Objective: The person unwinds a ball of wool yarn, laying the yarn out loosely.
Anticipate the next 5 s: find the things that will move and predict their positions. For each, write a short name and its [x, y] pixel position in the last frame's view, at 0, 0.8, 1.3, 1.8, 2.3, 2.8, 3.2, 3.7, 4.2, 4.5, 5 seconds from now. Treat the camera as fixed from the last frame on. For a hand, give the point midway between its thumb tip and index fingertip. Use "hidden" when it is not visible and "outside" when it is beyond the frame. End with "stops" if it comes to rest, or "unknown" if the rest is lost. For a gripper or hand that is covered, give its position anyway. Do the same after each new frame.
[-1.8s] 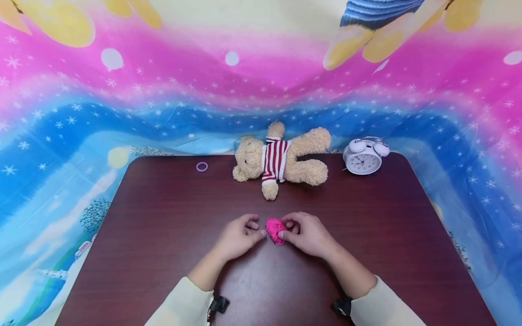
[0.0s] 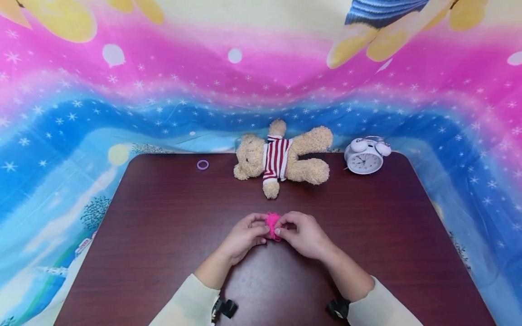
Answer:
pink yarn ball: [273, 225] [269, 221] [263, 221] [258, 227] [253, 226] [243, 223] [237, 224] [225, 223] [214, 222] [212, 222] [199, 224]
left hand: [265, 223] [262, 217] [257, 216] [256, 218] [252, 218] [243, 214] [237, 214] [225, 212] [216, 213] [211, 214] [203, 215]
right hand: [272, 230] [271, 231] [281, 230] [292, 216] [308, 200] [323, 196] [339, 192] [355, 188] [375, 187] [389, 185] [399, 184]

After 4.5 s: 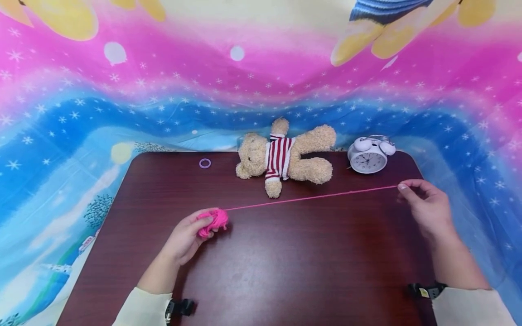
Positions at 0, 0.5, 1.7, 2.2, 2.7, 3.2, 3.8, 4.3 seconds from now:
pink yarn ball: [214, 221] [201, 223] [229, 237] [230, 238] [229, 229] [233, 221] [244, 216] [246, 216]
left hand: [213, 213] [205, 214] [233, 237] [231, 237] [232, 228] [237, 217] [249, 213] [252, 213]
right hand: [394, 185] [404, 184] [386, 194] [374, 193] [343, 197] [304, 205] [270, 217] [260, 223]

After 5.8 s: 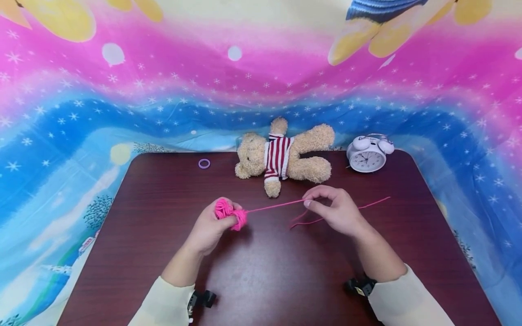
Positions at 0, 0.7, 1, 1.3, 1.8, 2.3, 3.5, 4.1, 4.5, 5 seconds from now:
pink yarn ball: [230, 213] [220, 213] [215, 215] [212, 217] [203, 218] [203, 219] [176, 209] [177, 213] [193, 230] [200, 234]
left hand: [234, 214] [224, 215] [221, 216] [217, 218] [209, 221] [209, 219] [180, 204] [181, 213] [198, 231] [203, 237]
right hand: [301, 202] [336, 194] [352, 191] [363, 189] [374, 189] [378, 189] [392, 191] [414, 187] [404, 194] [398, 198]

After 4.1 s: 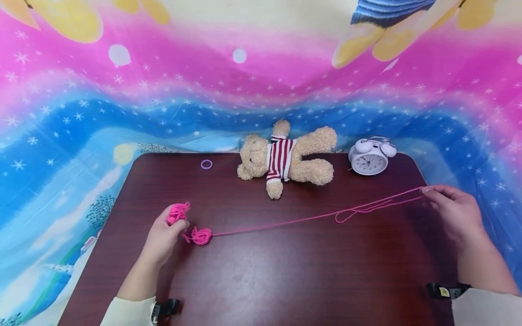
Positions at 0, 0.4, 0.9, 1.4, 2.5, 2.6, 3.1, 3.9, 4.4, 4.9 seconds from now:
pink yarn ball: [179, 214] [195, 230] [202, 235] [201, 233] [206, 219] [211, 218] [233, 217] [245, 216] [232, 214] [216, 212]
left hand: [184, 214] [200, 231] [205, 237] [203, 234] [212, 219] [216, 218] [242, 215] [252, 214] [239, 213] [225, 211]
right hand: [416, 190] [406, 197] [400, 200] [394, 199] [337, 206] [326, 208] [281, 220] [269, 222] [297, 212] [333, 205]

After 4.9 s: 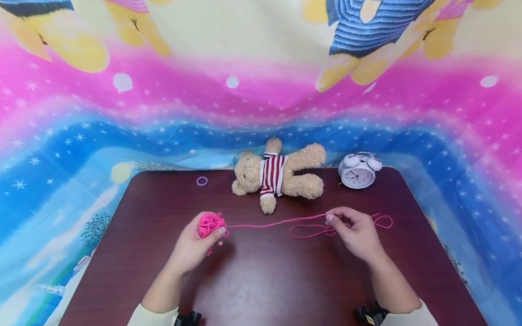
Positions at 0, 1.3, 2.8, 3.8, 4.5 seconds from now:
pink yarn ball: [211, 225] [184, 220] [157, 219] [194, 213] [219, 212]
left hand: [220, 223] [192, 216] [163, 212] [200, 209] [225, 209]
right hand: [323, 216] [370, 206] [400, 205] [364, 202] [308, 204]

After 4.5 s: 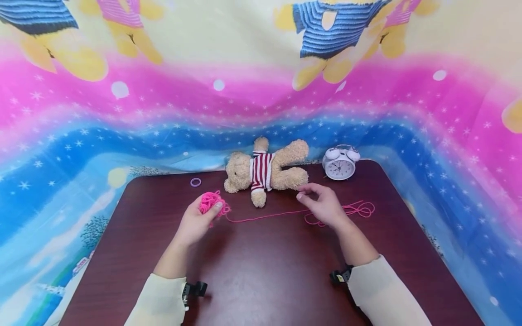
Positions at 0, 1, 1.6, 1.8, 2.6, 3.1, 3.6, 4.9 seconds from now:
pink yarn ball: [212, 204] [238, 201] [234, 199] [233, 199] [220, 201] [213, 201] [207, 201] [191, 204]
left hand: [217, 201] [242, 197] [238, 196] [237, 196] [227, 198] [218, 198] [214, 199] [194, 202]
right hand: [293, 192] [246, 206] [250, 203] [254, 201] [272, 193] [284, 190] [297, 187] [328, 188]

